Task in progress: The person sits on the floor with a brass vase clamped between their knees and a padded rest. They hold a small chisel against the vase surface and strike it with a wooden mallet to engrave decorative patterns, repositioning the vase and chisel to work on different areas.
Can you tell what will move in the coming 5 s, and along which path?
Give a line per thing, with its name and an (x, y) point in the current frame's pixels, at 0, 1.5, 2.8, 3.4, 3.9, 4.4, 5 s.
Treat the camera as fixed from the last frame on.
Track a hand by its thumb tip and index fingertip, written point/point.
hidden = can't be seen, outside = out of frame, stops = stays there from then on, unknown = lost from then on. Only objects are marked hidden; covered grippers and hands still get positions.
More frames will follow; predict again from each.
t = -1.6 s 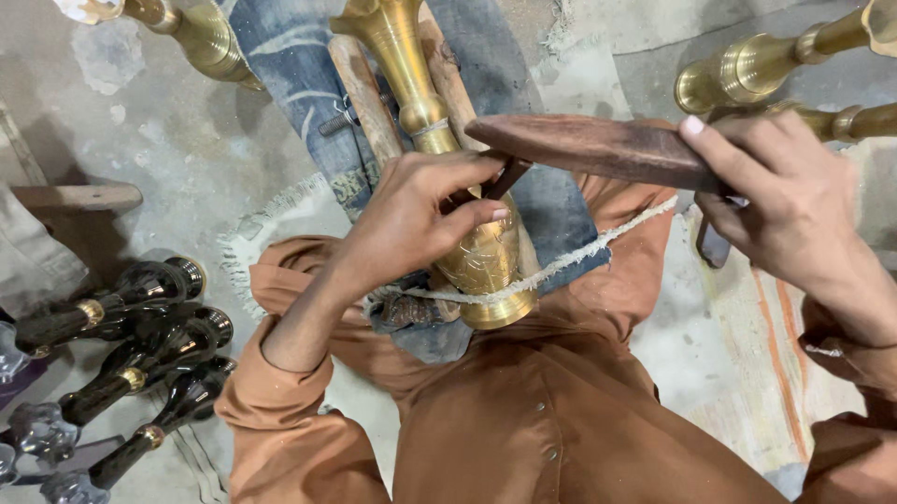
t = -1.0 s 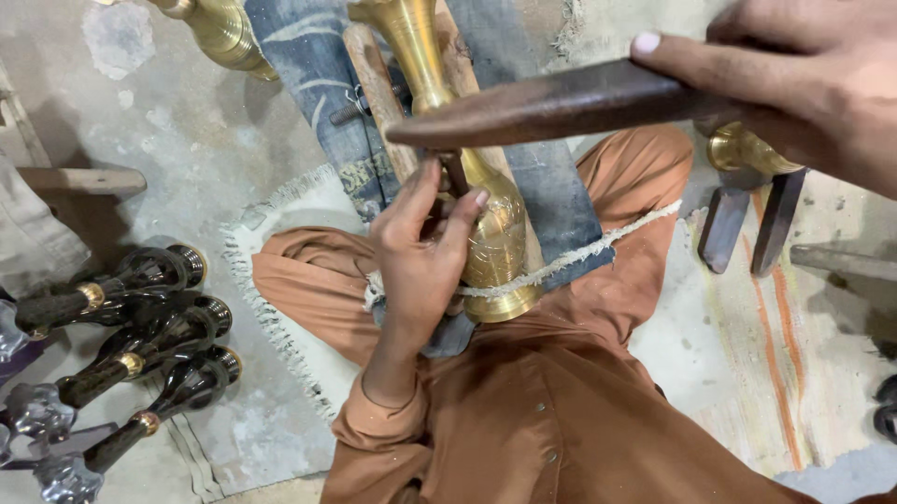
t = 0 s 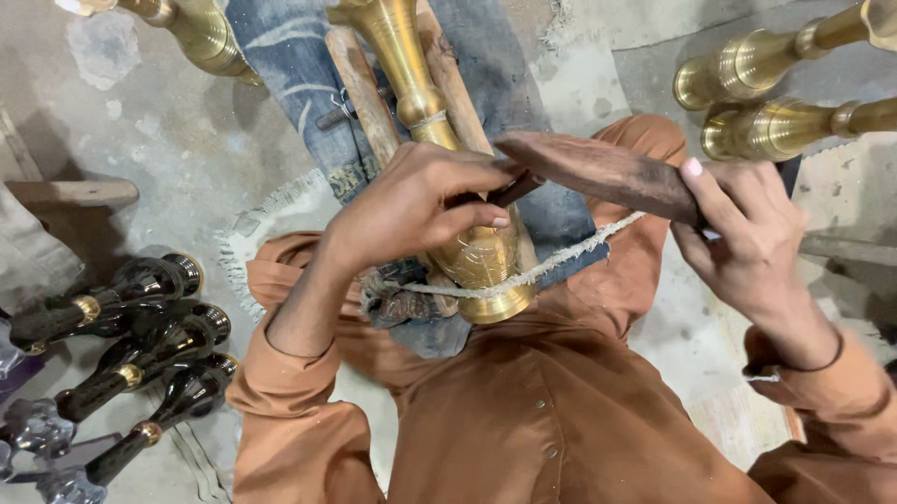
small chisel: (510, 192) (503, 218) (417, 191) (413, 195) (410, 192) (424, 174) (441, 180)
dark wooden mallet: (611, 175) (630, 209) (686, 145) (583, 86) (633, 70) (706, 48) (568, 110)
left hand: (501, 219)/(517, 175) (494, 239)/(525, 199) (451, 202)/(419, 179) (446, 192)/(408, 178) (445, 190)/(391, 164) (451, 187)/(413, 149) (461, 193)/(432, 164)
right hand: (679, 216)/(698, 154) (666, 225)/(691, 178) (682, 246)/(687, 197) (744, 98)/(724, 28) unknown

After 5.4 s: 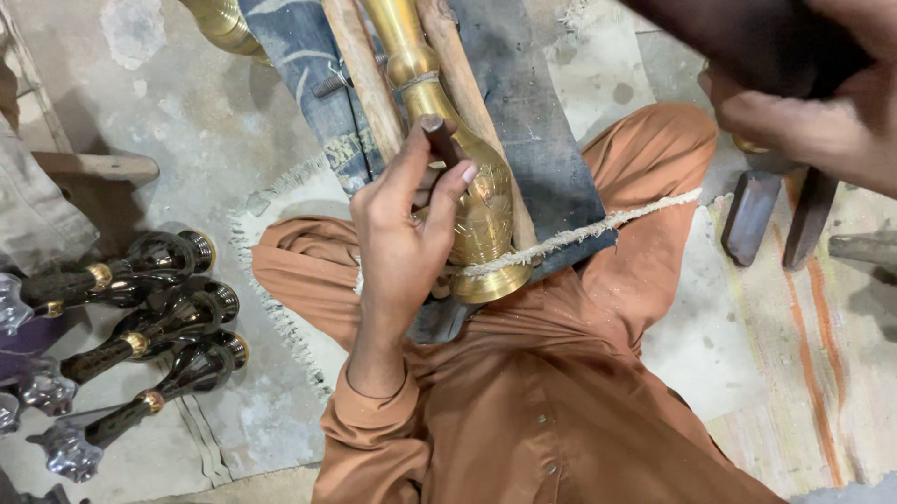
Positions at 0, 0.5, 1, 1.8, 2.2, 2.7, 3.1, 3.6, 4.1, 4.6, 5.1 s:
small chisel: (444, 148) (448, 154) (461, 165) (448, 165) (457, 176) (458, 183) (457, 182) (462, 199) (466, 200) (427, 200) (374, 198)
dark wooden mallet: (743, 35) (580, 38) (566, 100) (625, 29) (533, 66) (637, 63) (652, 62) (556, 148) (562, 146) (595, 119) (633, 87)
left hand: (464, 167)/(443, 129) (465, 170)/(439, 138) (469, 175)/(451, 141) (462, 176)/(435, 140) (472, 188)/(453, 180) (476, 193)/(457, 171) (477, 194)/(452, 171) (480, 194)/(458, 173) (482, 202)/(462, 184) (453, 198)/(433, 172) (409, 203)/(367, 166)
right hand: (728, 90)/(690, 10) (718, 111)/(676, 12) (734, 115)/(681, 45) (734, 114)/(739, 11) (706, 130)/(742, 23) (696, 149)/(709, 12) (717, 155)/(741, 19) (720, 166)/(685, 81) (716, 171)/(711, 65) (758, 161)/(771, 65) (777, 148)/(804, 40)

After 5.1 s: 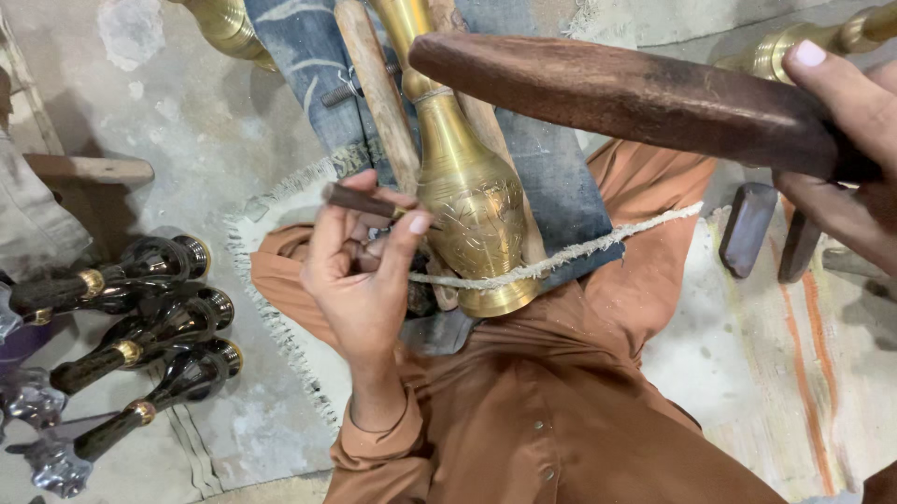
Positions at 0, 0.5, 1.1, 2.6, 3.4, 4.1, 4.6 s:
small chisel: (378, 207) (435, 187) (419, 204) (456, 203) (459, 203) (457, 213) (452, 213)
dark wooden mallet: (638, 101) (637, 97) (574, 111) (565, 135) (520, 145) (556, 163) (560, 159)
left hand: (414, 213)/(372, 175) (463, 199)/(416, 146) (455, 198)/(412, 171) (476, 202)/(454, 181) (475, 213)/(459, 182) (471, 214)/(454, 187) (472, 213)/(456, 204)
right hand: (778, 164)/(808, 61) (814, 153)/(799, 80) (723, 100)/(700, 34) (748, 132)/(716, 42) (722, 161)/(695, 68) (726, 176)/(689, 99) (724, 158)/(652, 86)

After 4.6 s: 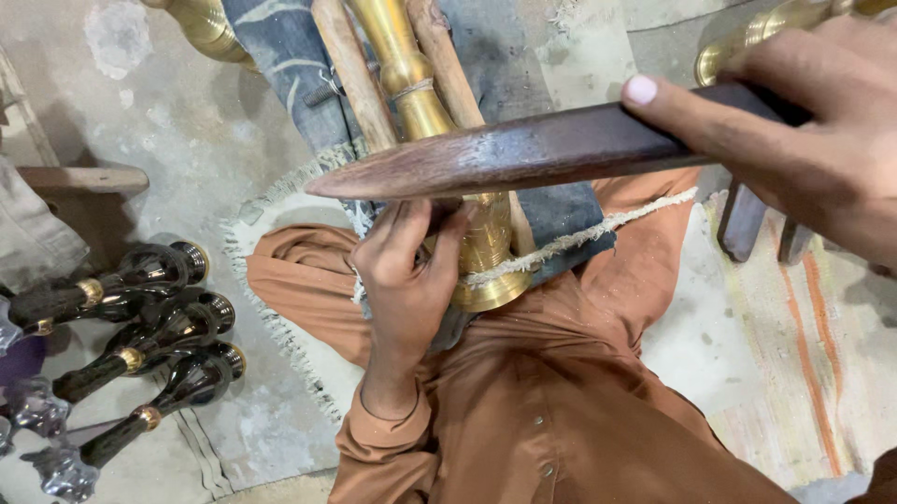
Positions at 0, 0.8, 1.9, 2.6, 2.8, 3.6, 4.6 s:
small chisel: (443, 209) (416, 214) (412, 192) (426, 193) (433, 193) (439, 204) (365, 270)
dark wooden mallet: (547, 150) (525, 124) hidden (454, 122) (418, 71) (497, 140) (601, 137)
left hand: (463, 207)/(446, 199) (444, 210)/(407, 186) (441, 194)/(407, 178) (453, 201)/(432, 186) (456, 204)/(433, 189) (460, 210)/(439, 181) (389, 264)/(355, 246)
right hand: (714, 142)/(634, 71) (722, 142)/(671, 70) unknown

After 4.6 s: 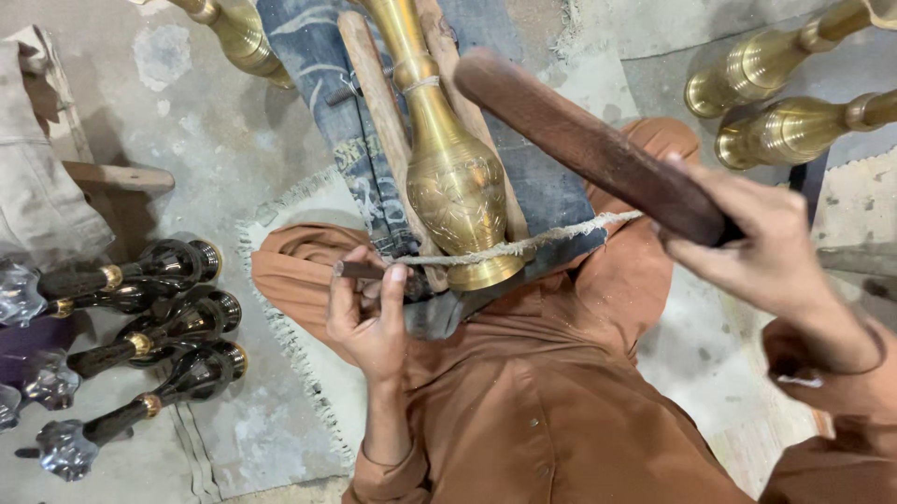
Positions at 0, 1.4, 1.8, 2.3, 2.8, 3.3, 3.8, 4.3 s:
engraved brass vase: (440, 140) (449, 138) (450, 170) stops
small chisel: (370, 270) (387, 102) (447, 118) (502, 134) (503, 136) (483, 127) (477, 127) (447, 136)
dark wooden mallet: (596, 150) (627, 165) (648, 99) (647, 106) (632, 77) (655, 25) (684, 18) outside
left hand: (393, 266)/(361, 247) (423, 106)/(401, 108) (455, 150)/(454, 117) (505, 173)/(520, 134) (505, 174)/(518, 141) (496, 165)/(477, 142) (488, 165)/(479, 137) (471, 162)/(457, 136)
right hand: (670, 236)/(677, 163) (639, 261)/(649, 235) (661, 212)/(684, 194) (683, 181)/(711, 141) (694, 127)/(736, 62) (675, 96)/(704, 1) (676, 88)/(672, 3) (660, 43)/outside

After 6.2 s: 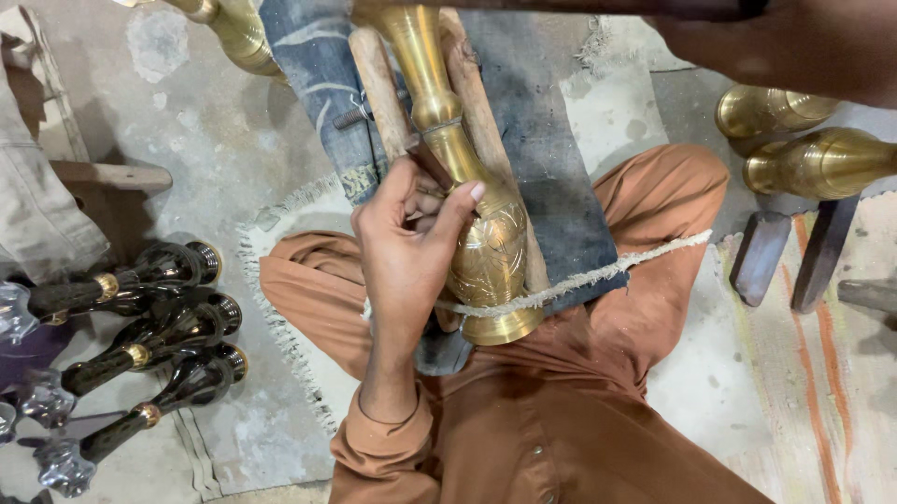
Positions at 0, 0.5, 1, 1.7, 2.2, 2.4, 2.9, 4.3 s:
engraved brass vase: (465, 165) (465, 165) (465, 165) (465, 165) (454, 177) (431, 227) (483, 140) (470, 180)
small chisel: (436, 169) (444, 165) (459, 151) (368, 111) (370, 55) (307, 53) hidden (570, 313)
dark wooden mallet: (617, 6) (535, 9) (579, 18) (690, 275) (588, 338) (587, 338) (563, 334) (588, 377)
left hand: (475, 187)/(445, 202) (479, 185)/(447, 191) (486, 182)/(466, 168) (393, 106)/(396, 125) (443, 76)/(401, 53) (422, 79)/(344, 42) (536, 163)/(539, 171) (554, 336)/(564, 294)
right hand: (675, 34)/(678, 16) (672, 40)/(682, 20) (704, 70)/(680, 4) (663, 333)/(670, 330) (624, 375)/(635, 345) (628, 365)/(636, 331) (607, 353)/(606, 325) (574, 320)/(574, 261)

